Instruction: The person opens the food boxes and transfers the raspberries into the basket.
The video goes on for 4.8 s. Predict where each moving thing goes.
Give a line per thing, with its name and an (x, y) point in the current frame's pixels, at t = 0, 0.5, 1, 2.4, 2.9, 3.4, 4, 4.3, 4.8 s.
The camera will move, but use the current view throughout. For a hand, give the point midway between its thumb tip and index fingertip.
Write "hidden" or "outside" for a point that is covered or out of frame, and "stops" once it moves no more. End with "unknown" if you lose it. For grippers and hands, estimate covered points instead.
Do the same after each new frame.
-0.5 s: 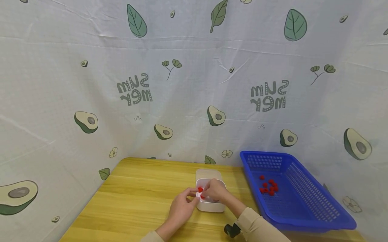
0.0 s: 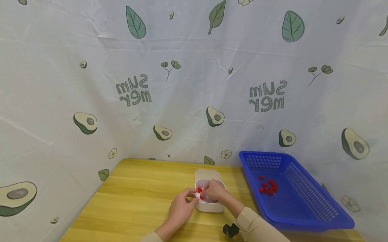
red raspberry: (202, 198) (202, 192) (212, 179) (256, 167) (265, 173) hidden hidden hidden hidden
right hand: (208, 197) (209, 193) (219, 180) (265, 170) (277, 175) (276, 174) (249, 167) (238, 168) (226, 176)

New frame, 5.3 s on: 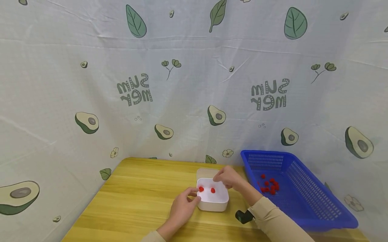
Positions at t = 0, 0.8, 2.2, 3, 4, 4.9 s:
red raspberry: (213, 190) (213, 190) hidden hidden (213, 179) (243, 166)
right hand: (221, 182) (222, 188) (216, 194) (216, 193) (220, 182) (251, 167)

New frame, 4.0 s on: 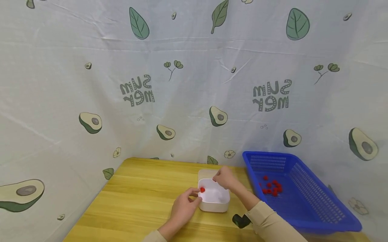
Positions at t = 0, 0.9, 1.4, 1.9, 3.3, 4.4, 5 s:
red raspberry: (215, 180) (244, 167) (258, 168) (266, 174) hidden hidden hidden
right hand: (222, 183) (253, 168) (269, 170) (278, 176) (245, 167) (215, 182) (209, 191)

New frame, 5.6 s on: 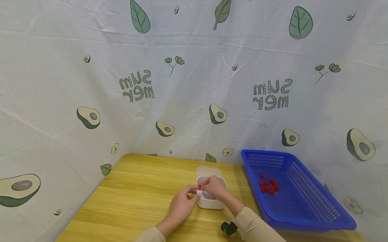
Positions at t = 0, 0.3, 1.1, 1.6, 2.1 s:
red raspberry: (200, 187) (200, 188) (199, 188) (199, 187) (208, 179)
right hand: (208, 191) (207, 192) (207, 192) (208, 192) (217, 182)

